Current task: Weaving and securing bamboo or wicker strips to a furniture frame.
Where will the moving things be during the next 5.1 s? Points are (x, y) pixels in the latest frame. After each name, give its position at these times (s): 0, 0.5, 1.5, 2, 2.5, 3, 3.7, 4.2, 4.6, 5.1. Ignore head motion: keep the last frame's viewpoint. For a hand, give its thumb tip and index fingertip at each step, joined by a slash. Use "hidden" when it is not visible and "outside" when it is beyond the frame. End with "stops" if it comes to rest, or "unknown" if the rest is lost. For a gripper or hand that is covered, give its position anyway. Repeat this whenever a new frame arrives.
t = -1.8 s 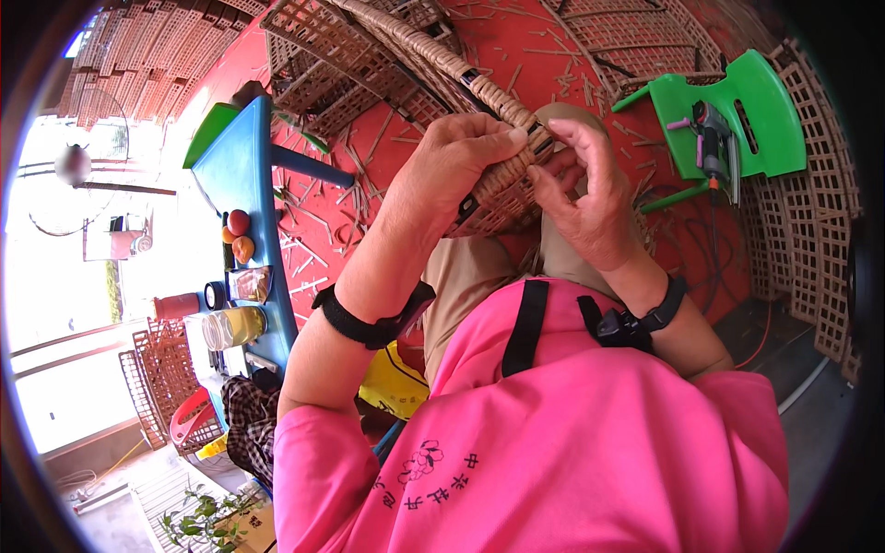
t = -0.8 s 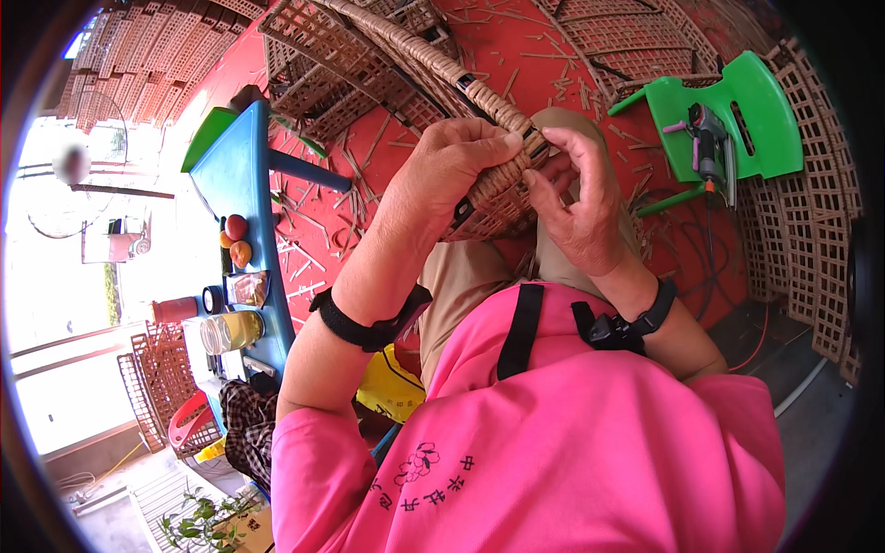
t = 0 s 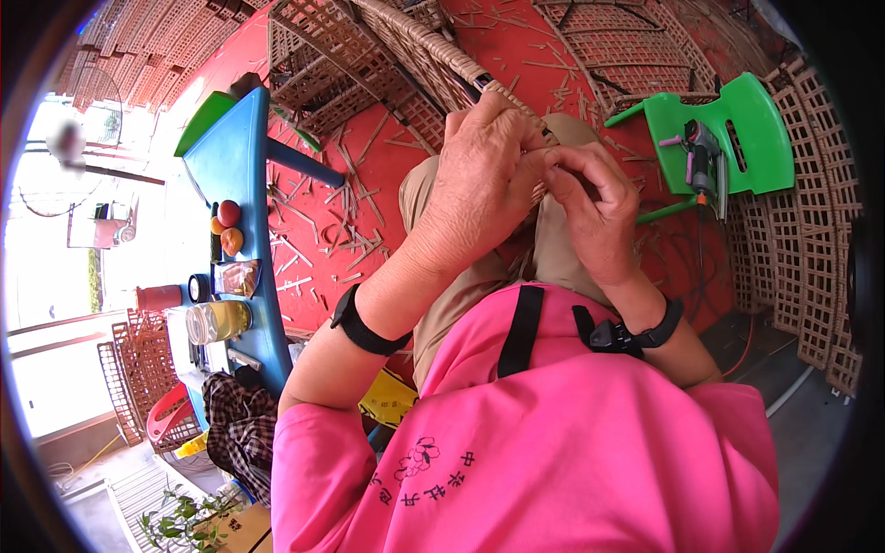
woven wicker frame panel: (449, 76) (451, 94) (438, 98) (438, 96) (442, 94) (441, 98) (444, 95) (446, 94) (452, 90) (455, 92)
long wicker binding strip: hidden hidden (625, 258) hidden hidden hidden hidden hidden (602, 229) (607, 218)
left hand: (541, 156)/(528, 149) (516, 137)/(531, 155) (551, 146)/(554, 163) (549, 140)/(554, 165) (544, 138)/(552, 162) (543, 138)/(553, 159) (541, 134)/(553, 154) (538, 142)/(546, 162) (532, 137)/(546, 159) (522, 138)/(534, 146)
right hand: (546, 170)/(551, 158) (551, 169)/(542, 175) (561, 157)/(575, 172) (559, 158)/(570, 164) (556, 172)/(572, 164) (551, 180)/(559, 161) (561, 173)/(561, 153) (559, 164)/(573, 142) (558, 162)/(556, 132) (557, 163)/(545, 138)

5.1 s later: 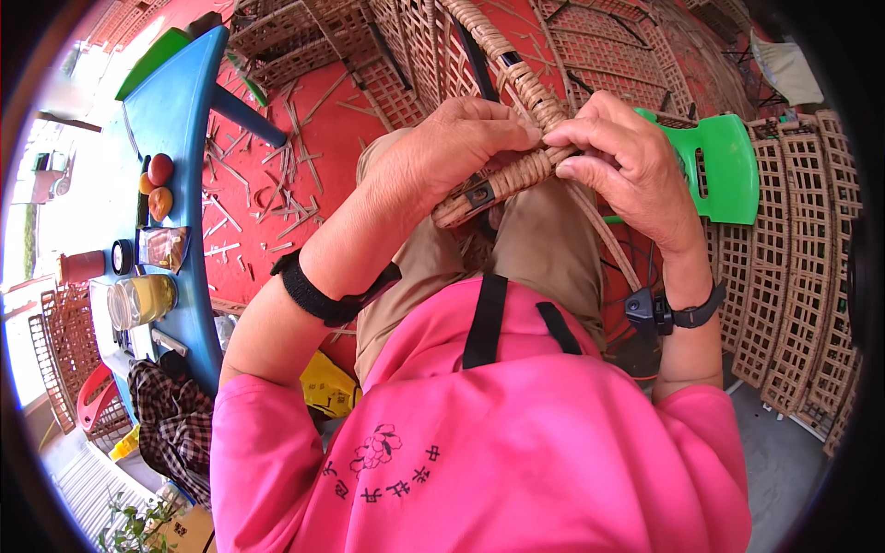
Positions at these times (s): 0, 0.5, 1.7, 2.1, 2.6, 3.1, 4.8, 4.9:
woven wicker frame panel: (467, 64) (466, 49) (482, 49) (478, 50) (475, 46) (478, 45) (485, 59) (486, 60)
long wicker binding strip: (606, 238) (602, 234) hidden hidden hidden hidden (619, 283) (619, 283)
left hand: (531, 133)/(537, 144) (537, 135)/(529, 138) (525, 136)/(510, 132) (521, 137)/(513, 131) (529, 141)/(523, 132) (530, 140)/(524, 135) (525, 164)/(527, 146) (526, 164)/(527, 146)
right hand: (565, 169)/(562, 141) (562, 170)/(581, 114) (550, 173)/(571, 175) (548, 175)/(567, 174) (556, 176)/(574, 168) (555, 174)/(574, 164) (560, 169)/(578, 144) (560, 169)/(579, 144)

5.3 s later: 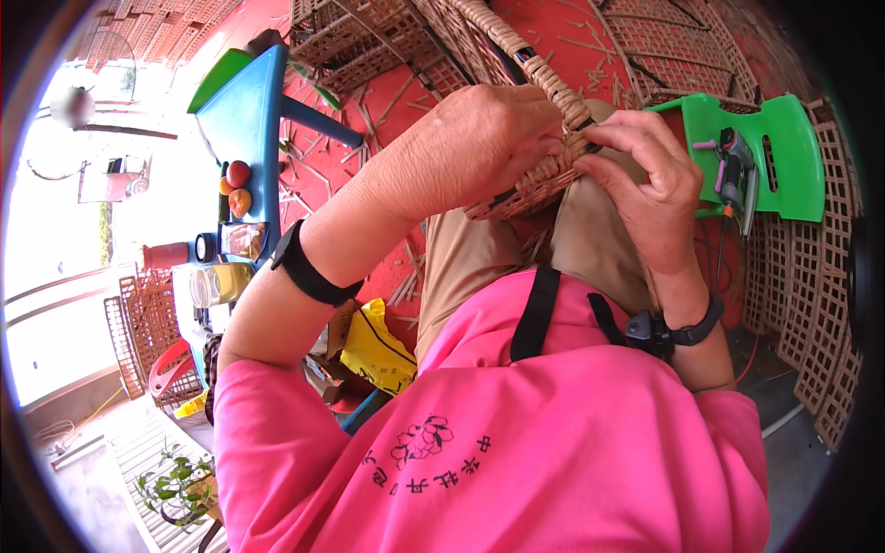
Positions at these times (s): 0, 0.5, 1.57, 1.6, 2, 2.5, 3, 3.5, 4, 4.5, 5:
woven wicker frame panel: (494, 61) (487, 59) (491, 55) (491, 54) (489, 49) (488, 42) (487, 52) (484, 53) (488, 38) (537, 51) (543, 32)
long wicker binding strip: (649, 283) (645, 279) (640, 261) (641, 261) (632, 255) (634, 254) (639, 282) (640, 278) (640, 273) (641, 269) (632, 223)
left hand: (554, 153)/(554, 137) (535, 142)/(549, 126) (562, 131)/(558, 132) (563, 131)/(558, 132) (554, 131)/(549, 130) (554, 132)/(550, 118) (551, 132)/(541, 120) (551, 132)/(546, 122) (559, 131)/(559, 119) (539, 136)/(528, 130) (531, 141)/(538, 137)
right hand: (586, 160)/(598, 133) (581, 161)/(592, 135) (576, 158)/(597, 103) (574, 157)/(596, 103) (572, 153)/(593, 103) (569, 156)/(590, 101) (573, 168)/(594, 115) (582, 162)/(593, 123) (577, 156)/(608, 97) (579, 165)/(603, 98) (723, 172)/(744, 178)

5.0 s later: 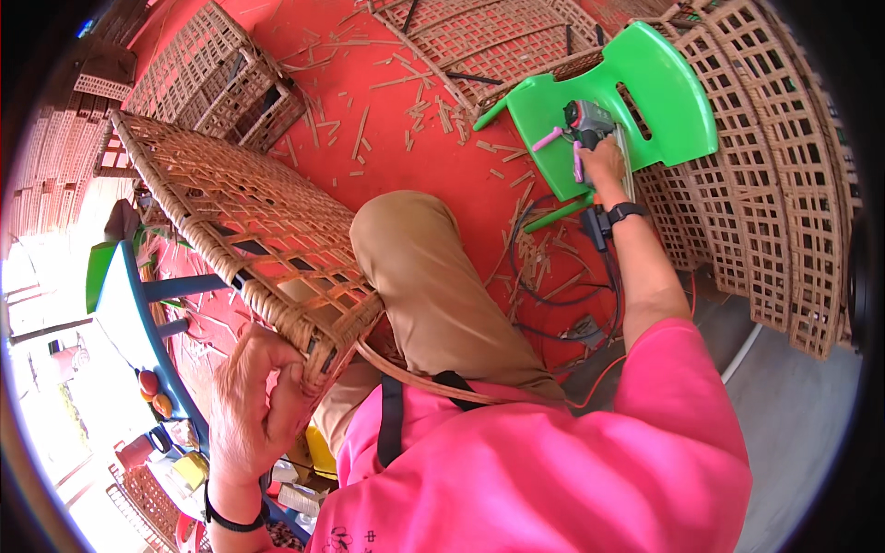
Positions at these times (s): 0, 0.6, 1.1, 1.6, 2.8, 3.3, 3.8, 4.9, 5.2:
woven wicker frame panel: (249, 228) (228, 288) (212, 313) (211, 297) (222, 293) (223, 299) (210, 308) (244, 245) (238, 270)
long wicker binding strip: (422, 383) (401, 397) (422, 415) (420, 395) (425, 402) (423, 411) (429, 410) (413, 386) (395, 380)
gray pneumatic nail gun: (595, 135) (635, 128) (487, 431) hidden (433, 434) (379, 458) (472, 435) (604, 139) (595, 120)
left hand: (286, 370)/(288, 366) (302, 362)/(296, 353) (299, 341)/(298, 321) (311, 323)/(313, 304) (310, 318)/(315, 301) (313, 330)/(317, 307) (307, 335)/(308, 312) (327, 380)/(279, 354) (333, 384)/(269, 348)
right hand: (582, 150)/(608, 143) (624, 136)/(634, 116) (512, 509)/(516, 409) unknown

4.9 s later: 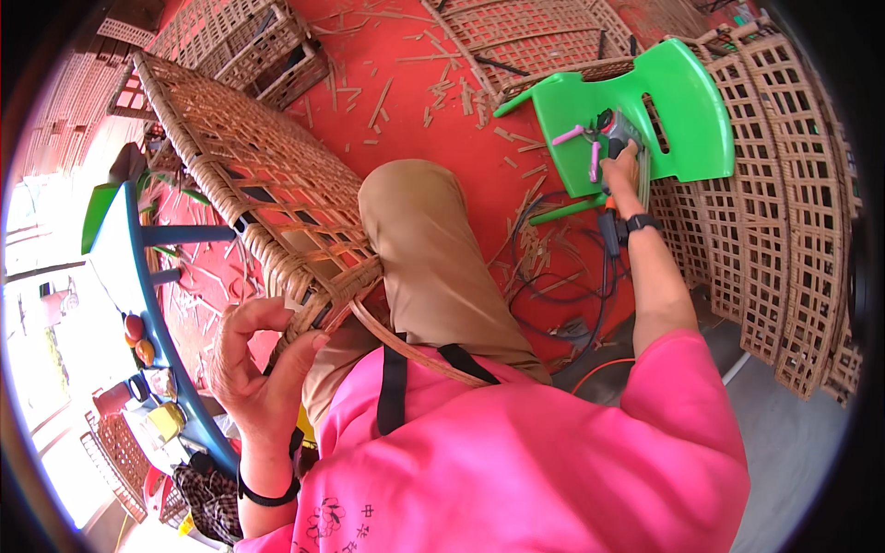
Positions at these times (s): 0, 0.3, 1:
woven wicker frame panel: (256, 187) (246, 211) (249, 242)
long wicker binding strip: (408, 353) (391, 342) (379, 352)
gray pneumatic nail gun: (622, 145) (617, 125) (618, 123)
left hand: (320, 336)/(275, 303) (326, 341)/(266, 296) (322, 360)/(281, 330)
right hand: (608, 158)/(631, 140) (600, 141)/(605, 131) (584, 140)/(586, 139)

